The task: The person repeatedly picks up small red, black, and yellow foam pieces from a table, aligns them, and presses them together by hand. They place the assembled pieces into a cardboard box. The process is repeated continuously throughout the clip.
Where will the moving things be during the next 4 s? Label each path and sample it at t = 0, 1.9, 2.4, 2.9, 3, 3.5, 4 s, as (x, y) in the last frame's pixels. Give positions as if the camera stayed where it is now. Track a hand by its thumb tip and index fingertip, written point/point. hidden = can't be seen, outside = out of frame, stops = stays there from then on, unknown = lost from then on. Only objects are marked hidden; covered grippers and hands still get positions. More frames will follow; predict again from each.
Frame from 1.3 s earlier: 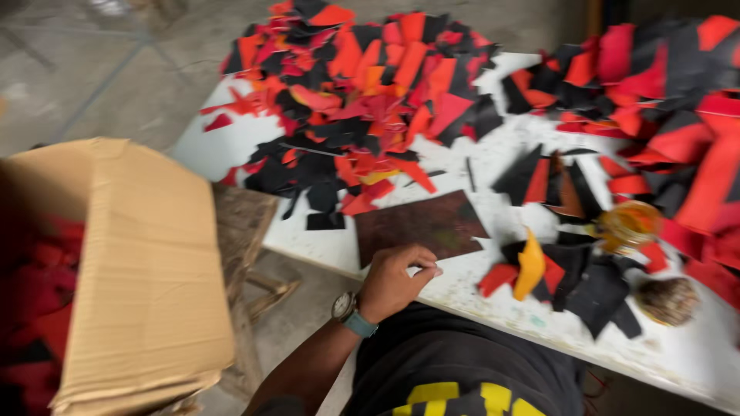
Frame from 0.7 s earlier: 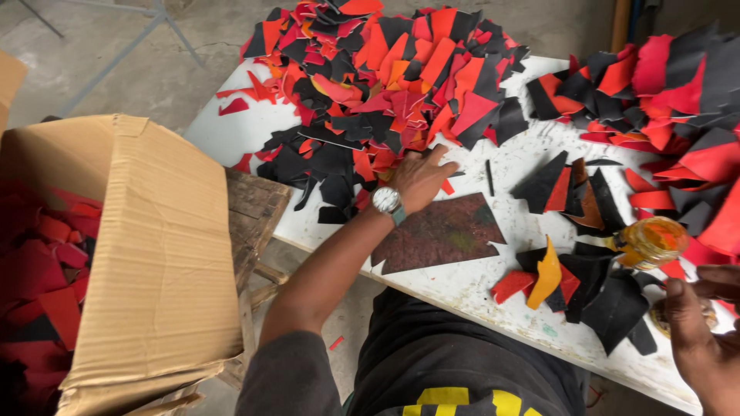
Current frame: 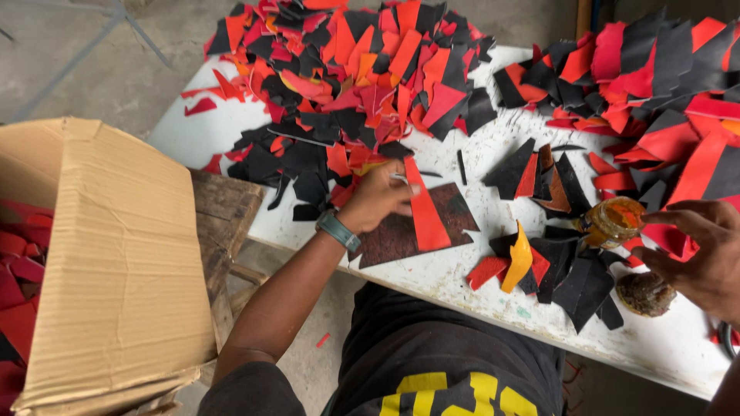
broad red foam scrap: hidden hidden (294, 90) (307, 40) hidden hidden hidden
left hand: (418, 186)/(414, 180) (348, 150)/(346, 134) (279, 101)/(278, 103) (299, 70)/(298, 68) (334, 108)/(335, 101) (352, 191)/(364, 173) (408, 137)/(398, 130)

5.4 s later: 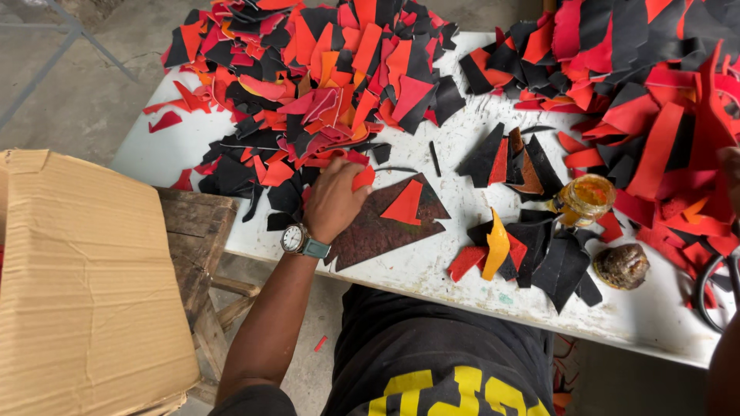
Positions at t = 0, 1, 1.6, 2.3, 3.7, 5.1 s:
red triangular foam piece: (405, 205) (399, 203) (487, 226) (500, 237) (492, 206) (486, 214)
left hand: (374, 194)/(363, 171) (402, 184)/(403, 183) (470, 237)/(484, 206) (482, 245)/(502, 210) (482, 236)/(490, 186) (473, 239)/(484, 189)
right hand: (654, 195)/(683, 140) (595, 238)/(575, 195) (584, 303)/(577, 233) (538, 276)/(541, 209) (502, 297)/(503, 234) (505, 289)/(494, 256)

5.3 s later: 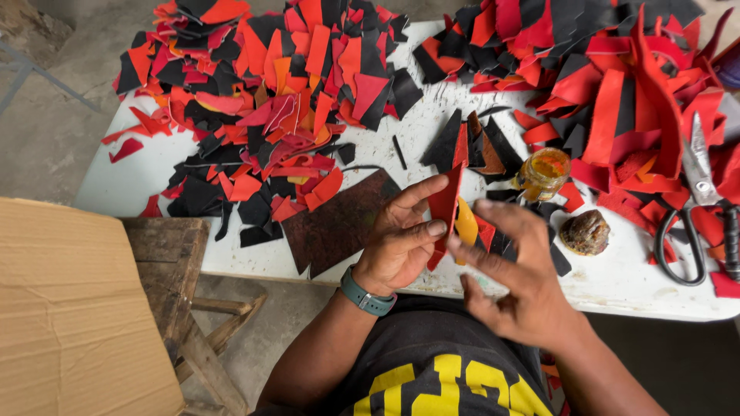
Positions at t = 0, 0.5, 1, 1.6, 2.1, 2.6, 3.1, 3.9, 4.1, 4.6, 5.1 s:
red triangular foam piece: (446, 206) (413, 185) (443, 137) (423, 134) stops
elongated red-orange foam piece: (324, 190) (324, 190) (324, 190) (309, 179) (323, 163) (410, 202) (408, 181) (410, 216) (406, 218) (402, 238) (399, 234)
left hand: (437, 227)/(443, 179) (410, 188)/(412, 164) (415, 147)/(433, 145) (318, 194)/(306, 183) (326, 172)/(325, 166) (403, 183)/(391, 146) (413, 171)/(407, 150) (420, 186)/(421, 165) (412, 191)/(412, 175) (423, 206)/(432, 193) (420, 202)/(429, 188)
right hand: (470, 284)/(457, 250) (567, 220)/(588, 175) (570, 207)/(570, 153) (567, 205)/(544, 165) (580, 203)/(584, 151) (440, 208)/(453, 157) (443, 208)/(464, 163) (432, 234)/(474, 171) (438, 242)/(466, 181) (454, 241)/(450, 195) (446, 251)/(442, 208)

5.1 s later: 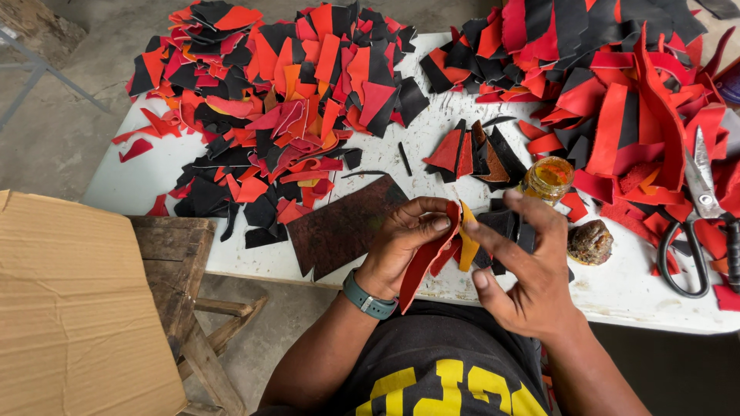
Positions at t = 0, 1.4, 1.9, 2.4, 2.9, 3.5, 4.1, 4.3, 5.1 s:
elongated red-orange foam piece: (427, 257) (422, 250) (450, 244) (459, 247) (451, 242) (446, 240) (444, 220) (446, 222) (435, 210)
left hand: (441, 220)/(451, 208) (421, 231)/(421, 219) (442, 234)/(451, 204) (453, 237)/(464, 204) (445, 234)/(456, 199) (437, 215)/(429, 204) (446, 236)/(441, 177) (449, 240)/(447, 176) (442, 234)/(428, 159)
right hand: (471, 273)/(468, 230) (562, 216)/(539, 180) (547, 287)/(524, 219) (502, 290)/(479, 230) (494, 291)/(469, 254) (461, 294)/(454, 235) (470, 291)/(462, 229) (475, 285)/(470, 231) (468, 295)/(462, 252)

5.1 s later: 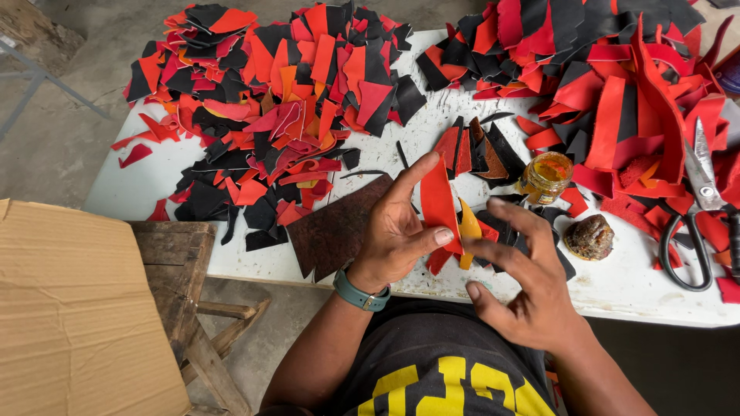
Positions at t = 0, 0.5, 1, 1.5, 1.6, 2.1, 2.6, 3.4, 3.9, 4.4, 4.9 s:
elongated red-orange foam piece: (439, 206) (438, 213) (438, 217) (442, 220) (438, 220) (413, 214) (421, 240) (436, 250) (434, 214) (429, 147) (506, 224)
left hand: (447, 229)/(431, 155) (440, 243)/(443, 164) (438, 247)/(442, 168) (440, 253)/(449, 171) (439, 252)/(447, 171) (414, 206)/(419, 194) (425, 220)/(423, 203) (440, 228)/(436, 208) (425, 208)/(412, 174) (411, 156)/(391, 122) (487, 264)/(505, 256)
right hand: (475, 290)/(468, 247) (461, 322)/(453, 278) (466, 298)/(464, 268) (470, 311)/(457, 263) (477, 320)/(463, 275) (537, 288)/(540, 251) (492, 290)/(494, 227) (473, 279)/(470, 223) (553, 267)/(576, 211) (551, 268)/(574, 213) (571, 263)/(604, 211)

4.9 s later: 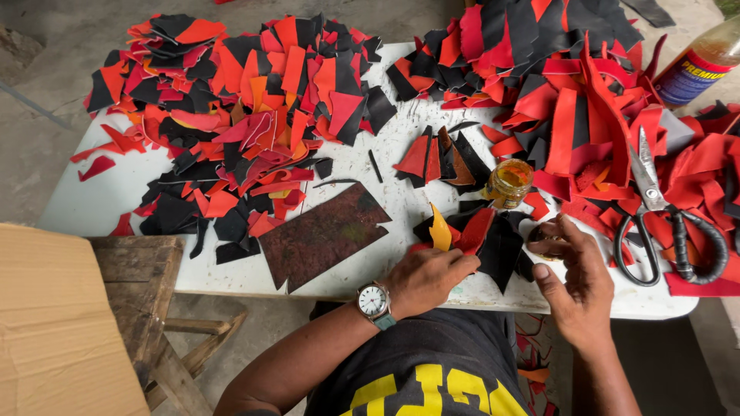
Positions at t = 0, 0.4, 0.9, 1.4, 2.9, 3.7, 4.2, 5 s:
crimson foam piece: hidden hidden hidden (322, 180) (335, 202) (374, 204) (439, 202) (429, 229)
angular red foam scrap: hidden hidden hidden hidden (332, 235) (325, 222) (320, 214) (320, 214)
left hand: (459, 270)/(475, 262) (428, 265)/(442, 251) (296, 158)/(292, 156) (284, 156)/(281, 143) (327, 227)/(341, 212) (370, 207)/(372, 177) (423, 203)/(411, 188) (421, 246)/(430, 203)
right hand: (535, 266)/(561, 217) (537, 216)/(549, 175) (535, 206)/(540, 165) (532, 210)/(544, 181) (527, 216)/(505, 175) (557, 211)/(538, 171) (452, 213)/(487, 148) (506, 266)/(473, 215)

